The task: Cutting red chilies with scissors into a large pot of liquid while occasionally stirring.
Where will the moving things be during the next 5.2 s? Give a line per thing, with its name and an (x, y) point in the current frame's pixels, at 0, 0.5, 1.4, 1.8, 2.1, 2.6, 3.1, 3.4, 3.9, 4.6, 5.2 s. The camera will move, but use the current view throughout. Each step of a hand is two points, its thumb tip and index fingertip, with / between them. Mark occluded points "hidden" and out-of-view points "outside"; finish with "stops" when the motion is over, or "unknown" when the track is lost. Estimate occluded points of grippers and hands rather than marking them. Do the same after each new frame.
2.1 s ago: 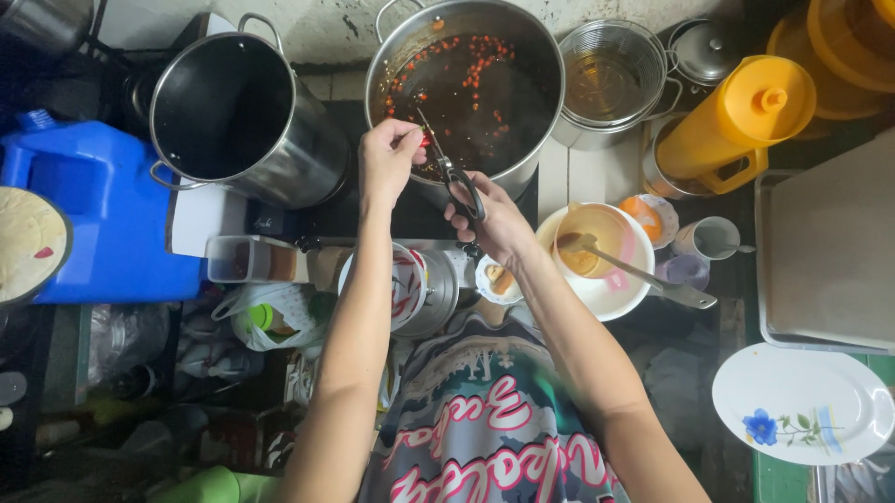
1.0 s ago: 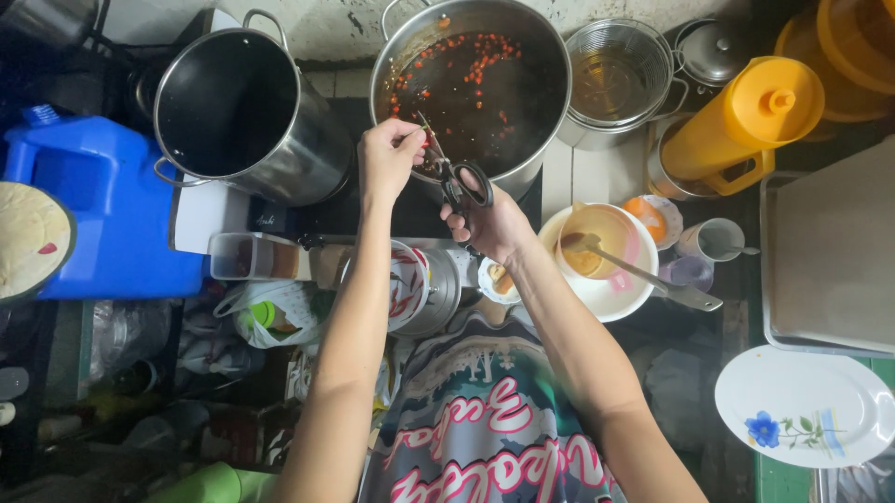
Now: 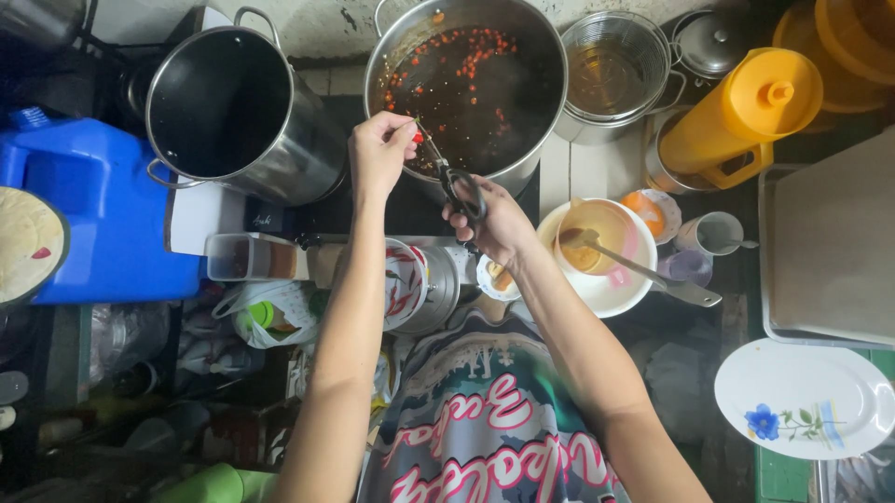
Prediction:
black-handled kitchen scissors: (446, 170) (470, 173) (465, 173) (474, 164) (472, 166) (453, 167) (450, 168) (449, 164) (439, 162) (442, 171) (445, 173)
small bunch of red chilies: (417, 137) (403, 146) (362, 267) (353, 266) (367, 184) (428, 129) (429, 133) (421, 129) stops
left hand: (410, 126)/(413, 120) (398, 132)/(402, 125) (356, 285)/(360, 284) (355, 271)/(353, 269) (359, 182)/(362, 180) (424, 127)/(425, 124) (422, 132)/(422, 127) (413, 130)/(411, 124) (419, 130)/(414, 126) (405, 137)/(400, 132) (417, 139)/(405, 135)
right hand: (454, 181)/(450, 185) (479, 201)/(474, 188) (476, 199)/(471, 183) (484, 191)/(480, 175) (482, 193)/(479, 173) (462, 186)/(457, 177) (454, 186)/(455, 179) (460, 177)/(453, 182) (448, 173)/(441, 179) (448, 186)/(447, 184) (456, 186)/(453, 188)

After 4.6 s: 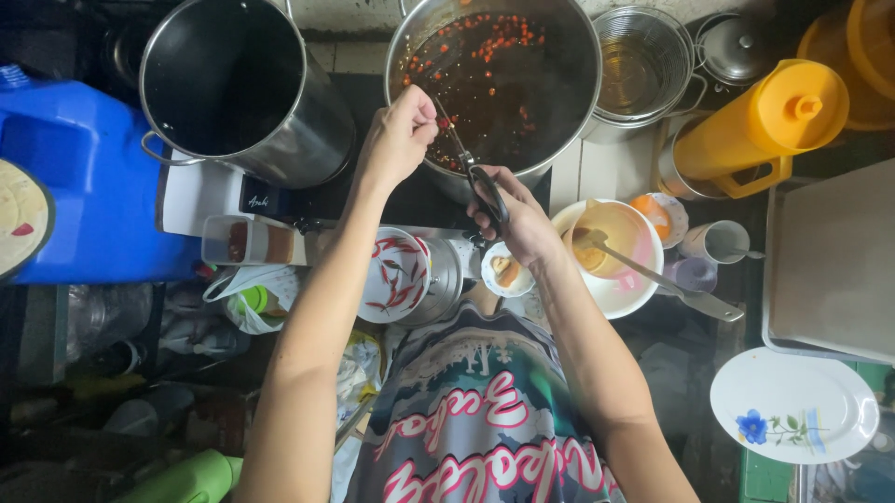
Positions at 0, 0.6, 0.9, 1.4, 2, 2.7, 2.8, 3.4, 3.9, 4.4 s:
black-handled kitchen scissors: (470, 166) (473, 168) (474, 169) (475, 174) (471, 171) (466, 170) (464, 169) (453, 170) (442, 173) (532, 102)
small bunch of red chilies: (442, 122) (446, 124) (448, 125) (440, 127) (442, 129) (442, 130) (441, 129) (427, 131) (427, 130) (402, 206)
left hand: (430, 127)/(426, 121) (442, 130)/(431, 125) (446, 131)/(434, 129) (442, 124)/(431, 127) (444, 126)/(432, 131) (443, 130)/(431, 134) (443, 130)/(431, 135) (431, 129)/(417, 136) (428, 129)/(413, 135) (396, 208)/(394, 208)
right hand: (476, 182)/(473, 180) (484, 183)/(479, 184) (486, 188)/(482, 184) (485, 189)/(480, 188) (480, 187)/(481, 191) (478, 186)/(480, 193) (474, 191)/(476, 189) (468, 183)/(460, 192) (450, 196)/(451, 189) (509, 146)/(532, 77)

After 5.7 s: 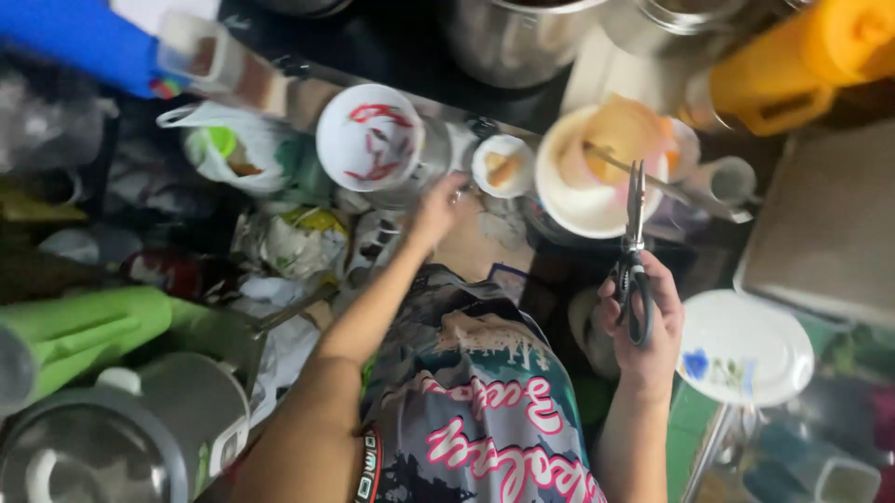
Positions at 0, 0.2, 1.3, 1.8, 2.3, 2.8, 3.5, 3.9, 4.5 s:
black-handled kitchen scissors: (632, 251) (589, 206) (504, 99) (503, 90) (487, 27) outside outside stops
small bunch of red chilies: hidden hidden (386, 112) (364, 89) outside outside outside outside outside
left hand: (456, 197)/(461, 183) (364, 140)/(369, 130) (382, 117)/(385, 118) (365, 80)/(362, 72) outside outside outside outside outside
right hand: (637, 293)/(639, 255) (599, 248)/(598, 218) (502, 130)/(514, 104) (494, 127)/(511, 97) (500, 67)/(493, 44) (520, 25)/(500, 26) (507, 17)/(498, 17) stops

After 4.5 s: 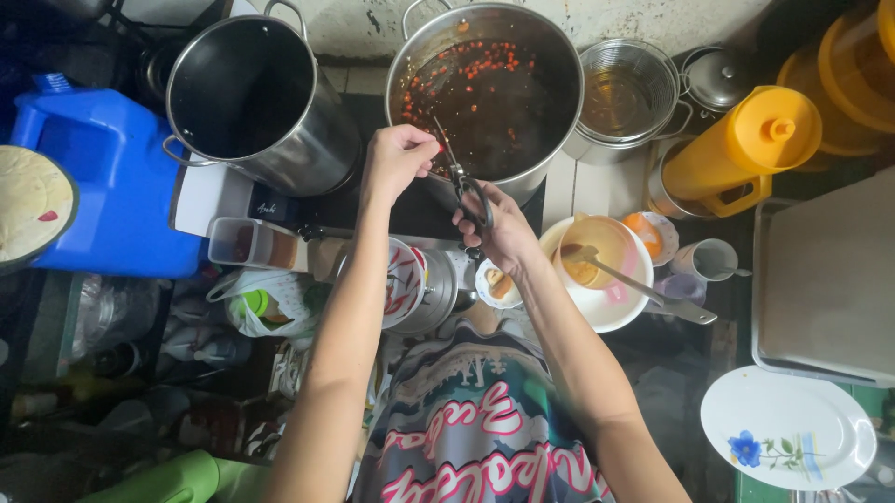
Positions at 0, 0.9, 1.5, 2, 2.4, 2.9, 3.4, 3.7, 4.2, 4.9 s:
black-handled kitchen scissors: (459, 176) (456, 177) (458, 176) (457, 176) (457, 178) (458, 178) (457, 176) (456, 174) (492, 140) (448, 178)
small bunch of red chilies: (438, 145) (437, 146) (439, 141) (432, 144) (435, 142) (432, 140) (436, 139) (430, 137) (390, 177) (430, 143)
left hand: (435, 147)/(434, 140) (431, 151)/(432, 142) (436, 143)/(435, 137) (427, 146)/(430, 139) (435, 147)/(433, 141) (429, 144)/(426, 139) (433, 142)/(431, 138) (428, 140)/(426, 135) (389, 177)/(385, 178) (428, 146)/(415, 142)
right hand: (462, 194)/(459, 190) (461, 194)/(458, 195) (471, 184)/(464, 194) (469, 192)/(460, 192) (458, 196)/(457, 192) (468, 194)/(458, 192) (463, 192)/(456, 189) (462, 196)/(461, 188) (504, 179)/(497, 153) (454, 202)/(454, 191)

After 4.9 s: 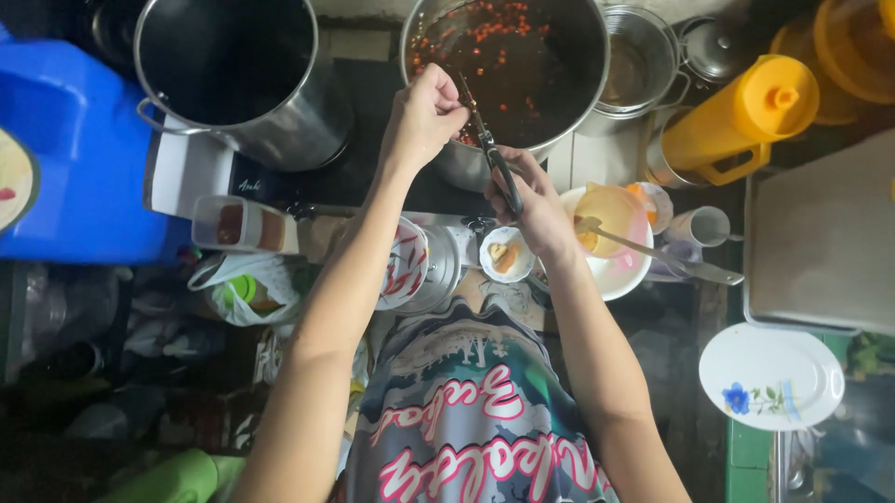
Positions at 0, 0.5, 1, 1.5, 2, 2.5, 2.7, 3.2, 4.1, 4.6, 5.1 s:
black-handled kitchen scissors: (488, 145) (490, 141) (546, 99) (675, 305) (702, 336) (577, 269) (548, 244) (524, 224) (522, 241) (511, 230) (491, 193)
small bunch of red chilies: hidden hidden hidden hidden hidden hidden hidden hidden (386, 252) (392, 229) (447, 135)
left hand: (461, 110)/(451, 106) (469, 104)/(457, 99) (452, 258)/(457, 253) (530, 340)/(531, 346) (560, 319)/(570, 302) (375, 269)/(379, 264) (372, 256)/(374, 255) (381, 257)/(381, 255) (397, 273)/(395, 269) (395, 236)/(394, 227) (443, 145)/(442, 132)
right hand: (496, 170)/(492, 159) (496, 166)/(495, 156) (546, 125)/(544, 108) (683, 333)/(677, 299) (716, 373)/(706, 333) (594, 303)/(586, 277) (559, 279)/(557, 250) (532, 258)/(530, 230) (533, 274)/(528, 246) (520, 263)/(520, 234) (515, 223)/(500, 199)

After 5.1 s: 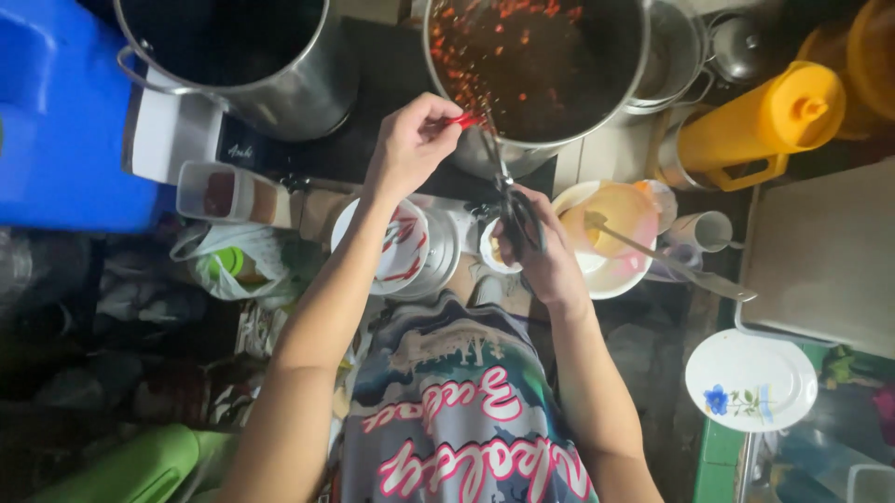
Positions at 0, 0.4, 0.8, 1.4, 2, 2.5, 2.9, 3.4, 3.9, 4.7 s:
black-handled kitchen scissors: (505, 186) (534, 145) (534, 143) (527, 147) (529, 143) stops
small bunch of red chilies: (463, 120) (509, 105) (509, 107) (503, 98) (501, 103) (503, 96) (497, 101) stops
left hand: (457, 130)/(458, 116) (499, 107)/(505, 97) (503, 105)/(508, 97) (496, 101)/(494, 90) (496, 102)/(493, 98) (496, 97)/(496, 94) (489, 102)/(491, 99) (499, 102)/(499, 101) (493, 99)/(492, 101) (492, 101)/(493, 106)
right hand: (528, 220)/(512, 192) (555, 181)/(537, 163) (557, 169)/(534, 164) (540, 174)/(528, 165) (540, 168)/(526, 158) (552, 155)/(526, 160) (535, 168)/(521, 155) (541, 160)/(523, 158) (536, 170)/(521, 158) (532, 167)/(524, 161)

